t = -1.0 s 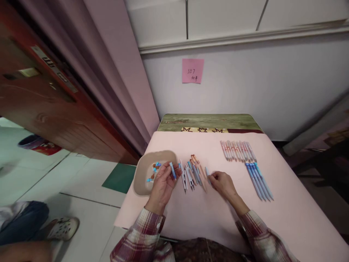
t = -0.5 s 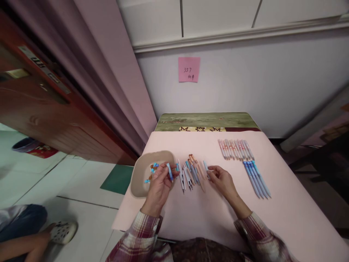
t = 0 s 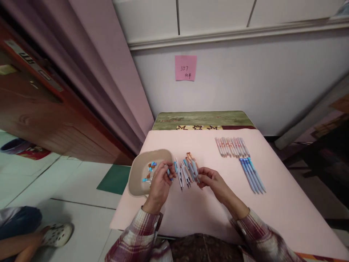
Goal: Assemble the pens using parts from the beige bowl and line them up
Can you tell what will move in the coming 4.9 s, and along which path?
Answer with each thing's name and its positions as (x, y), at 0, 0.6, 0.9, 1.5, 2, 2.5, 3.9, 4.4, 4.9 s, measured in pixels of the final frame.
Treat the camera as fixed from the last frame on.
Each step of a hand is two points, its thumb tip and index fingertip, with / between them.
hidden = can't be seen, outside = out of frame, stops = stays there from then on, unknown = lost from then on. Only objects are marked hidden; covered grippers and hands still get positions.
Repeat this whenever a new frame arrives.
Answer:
blue upper pen barrel: (168, 171) (155, 174) (153, 177) (171, 176) (173, 176) (176, 165) (182, 163) (184, 164) (185, 163)
pale blue lower pen barrel: (196, 172) (168, 175) (167, 178) (184, 170) (186, 174) (188, 162) (202, 171) stops
white ink refill: hidden hidden (176, 169) (189, 149) (185, 161) (187, 155) hidden hidden hidden
left hand: (171, 165)/(173, 164) (166, 172)/(164, 171) (165, 174)/(163, 173) (185, 174)/(183, 173) (188, 175)/(186, 175) (188, 162)/(186, 161) (187, 164)/(183, 163) (188, 163)/(188, 164) (191, 165)/(191, 166)
right hand: (198, 176)/(196, 176) (182, 158)/(183, 159) (177, 161)/(179, 157) (194, 135)/(196, 138) (187, 152)/(189, 154) (187, 168)/(191, 165) (201, 173)/(200, 171) (201, 173)/(202, 171) (203, 172)/(203, 172)

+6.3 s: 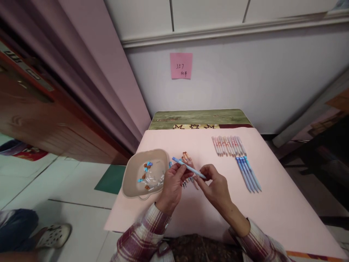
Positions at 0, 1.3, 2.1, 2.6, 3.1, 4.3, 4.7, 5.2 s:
blue upper pen barrel: (179, 162) (186, 171) (185, 172) (189, 176) (185, 176) (195, 170) (231, 162) (236, 160)
pale blue lower pen barrel: (196, 172) (192, 183) (194, 187) (197, 191) (193, 188) (201, 180) (236, 175) (240, 171)
left hand: (188, 165)/(187, 165) (174, 169)/(174, 168) (146, 170)/(147, 169) (144, 163)/(144, 163) (162, 157)/(160, 158) (197, 168)/(191, 163) (207, 187)/(202, 182) (205, 191)/(200, 186)
right hand: (196, 176)/(199, 174) (191, 181)/(189, 182) (191, 182)/(190, 186) (192, 184)/(192, 189) (190, 187)/(189, 189) (205, 186)/(204, 187) (241, 180)/(241, 181) (242, 175)/(244, 176)

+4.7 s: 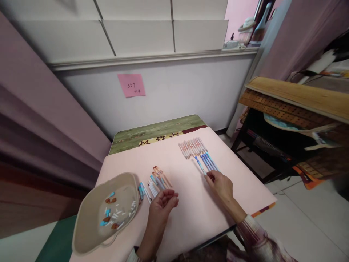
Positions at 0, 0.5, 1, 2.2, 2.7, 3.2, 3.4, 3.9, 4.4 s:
pale blue lower pen barrel: (204, 173) (207, 169) (212, 178) stops
pale blue lower pen barrel: hidden hidden hidden hidden hidden hidden hidden (165, 190) (170, 183)
left hand: (177, 197)/(173, 193) (176, 201)/(173, 198) (167, 214)/(164, 213) (158, 192)/(148, 187) (157, 200)/(154, 189) (167, 191)/(165, 197) (163, 192)/(164, 197) (164, 196)/(168, 200) (169, 196)/(172, 197)
right hand: (207, 176)/(208, 177) (208, 172)/(210, 172) (177, 177)/(179, 181) (170, 180)/(174, 185) (174, 184)/(178, 187) (173, 179)/(178, 184) (173, 181)/(177, 184) (169, 179)/(170, 184) (170, 180)/(167, 183)

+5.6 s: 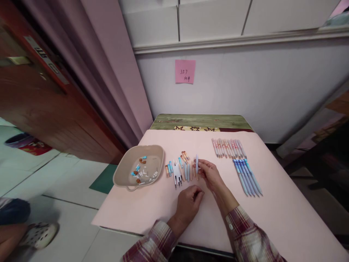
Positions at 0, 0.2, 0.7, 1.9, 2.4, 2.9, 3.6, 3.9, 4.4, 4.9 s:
pale blue lower pen barrel: (197, 164) (196, 163) (195, 165) (189, 170) (188, 170) (188, 170) (188, 170) (188, 166) (186, 167) (188, 169)
small white plastic pen part: hidden hidden hidden hidden hidden hidden hidden (144, 163) (177, 164) (183, 164)
left hand: (201, 193)/(204, 197) (202, 193)/(204, 197) (202, 194)/(205, 197) (146, 170)/(149, 167) (132, 166)/(132, 167) (139, 175)/(139, 174) (140, 178)/(141, 177) (146, 164)/(146, 167) (175, 168)/(177, 170) (183, 166)/(182, 168)
right hand: (198, 163)/(195, 162) (198, 163)/(195, 161) (196, 165)/(196, 162) (192, 169)/(190, 168) (191, 170)/(189, 169) (191, 170)/(189, 168) (191, 170)/(189, 169) (190, 168)/(189, 168) (189, 170)/(188, 169) (189, 174)/(187, 174)

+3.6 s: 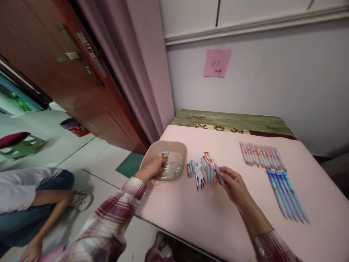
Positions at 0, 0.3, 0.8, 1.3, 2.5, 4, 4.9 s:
pale blue lower pen barrel: (219, 174) (219, 170) (221, 171) (225, 175) hidden (252, 177) (252, 177)
blue upper pen barrel: hidden hidden hidden hidden (205, 163) (203, 161) (196, 186)
small white plastic pen part: hidden (169, 158) (205, 165) (213, 167) (172, 171) (172, 180) (189, 181)
left hand: (163, 170)/(164, 170) (172, 159)/(171, 162) (203, 168)/(204, 171) (214, 169)/(212, 171) (172, 170)/(168, 167) (175, 184)/(172, 178) (190, 182)/(188, 179)
right hand: (219, 173)/(216, 172) (219, 172)/(216, 171) (219, 174)/(216, 172) (220, 178)/(215, 177) (230, 169)/(228, 170) (207, 166)/(203, 158) (203, 189)/(205, 185)

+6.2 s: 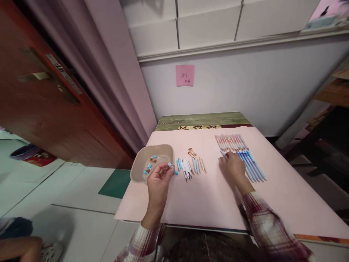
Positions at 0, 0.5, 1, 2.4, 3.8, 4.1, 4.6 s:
pale blue lower pen barrel: (224, 155) (206, 159) (194, 159) hidden hidden hidden hidden
blue upper pen barrel: (173, 169) (172, 165) (179, 161) (193, 158) (191, 159) stops
left hand: (175, 169)/(171, 165) (172, 165)/(167, 162) (179, 161)/(174, 158) (148, 165)/(148, 166) (165, 154)/(165, 154) (178, 149)/(177, 146) (188, 150)/(185, 152)
right hand: (223, 157)/(225, 156) (210, 161)/(209, 163) (193, 157)/(192, 162) (194, 161)/(193, 160) (193, 161)/(191, 161) (192, 161)/(190, 161) (192, 163)/(188, 164)

